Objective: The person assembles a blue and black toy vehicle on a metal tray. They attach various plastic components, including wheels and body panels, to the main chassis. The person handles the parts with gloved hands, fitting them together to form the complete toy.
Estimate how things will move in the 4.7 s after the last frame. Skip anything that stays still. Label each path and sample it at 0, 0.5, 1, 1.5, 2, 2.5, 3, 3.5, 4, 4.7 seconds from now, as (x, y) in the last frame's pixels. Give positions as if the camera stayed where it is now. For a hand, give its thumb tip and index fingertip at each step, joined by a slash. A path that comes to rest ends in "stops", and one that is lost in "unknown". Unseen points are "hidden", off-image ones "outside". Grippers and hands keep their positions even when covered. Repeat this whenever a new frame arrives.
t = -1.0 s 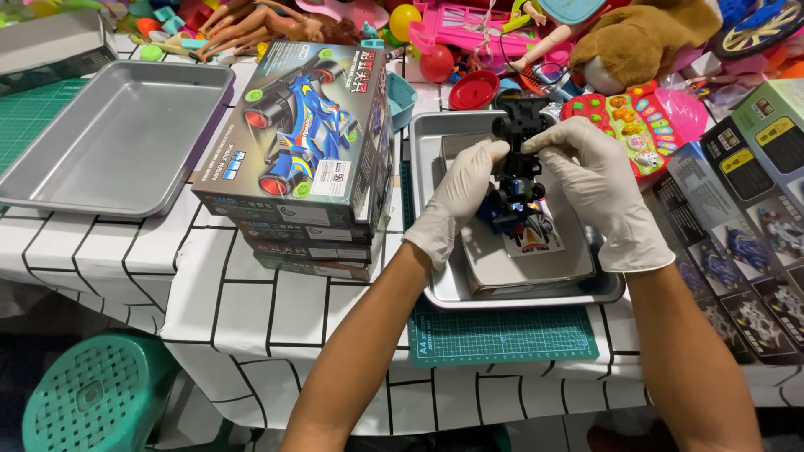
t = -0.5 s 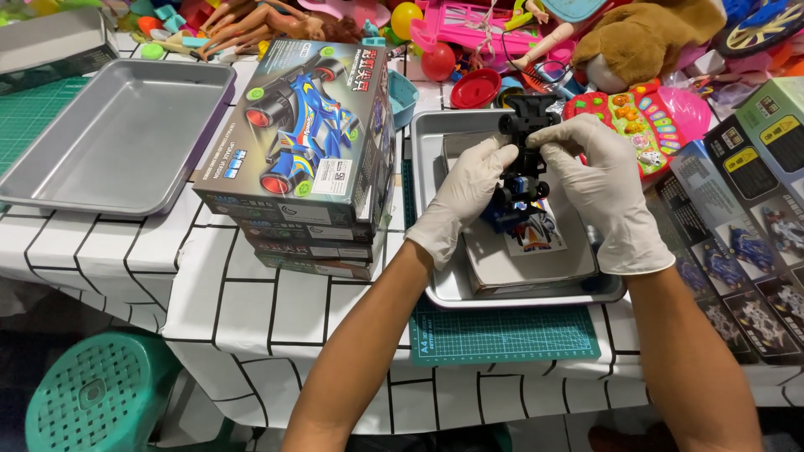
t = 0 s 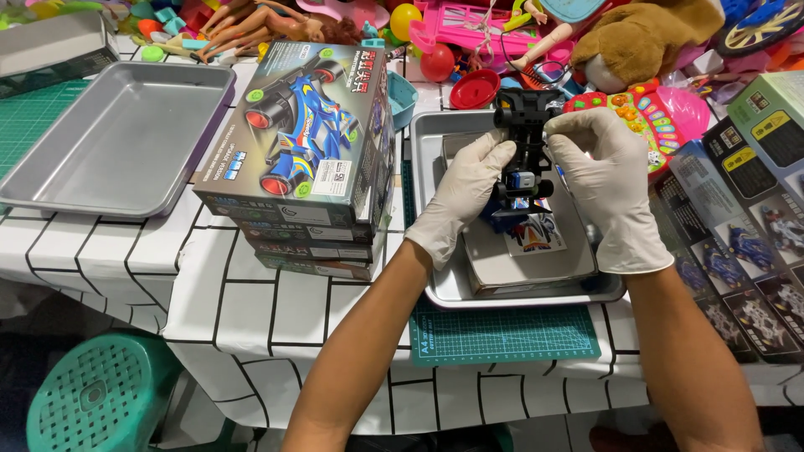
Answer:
black toy car chassis: (523, 148) (522, 147) (521, 145) (522, 144) (523, 143) (519, 145) (519, 145) (517, 148) (517, 147) (470, 120)
left hand: (525, 138)/(527, 122) (523, 136)/(522, 120) (524, 135)/(521, 116) (521, 136)/(520, 119) (523, 138)/(523, 122) (522, 136)/(519, 120) (520, 133)/(518, 120) (520, 134)/(520, 122) (527, 138)/(522, 125) (474, 125)/(473, 116)
right hand: (552, 136)/(555, 120) (532, 142)/(536, 127) (531, 149)/(536, 129) (539, 151)/(536, 131) (539, 146)/(537, 134) (537, 145)/(531, 131) (535, 145)/(536, 133) (532, 147)/(530, 138) (530, 147)/(526, 137) (538, 145)/(538, 139)

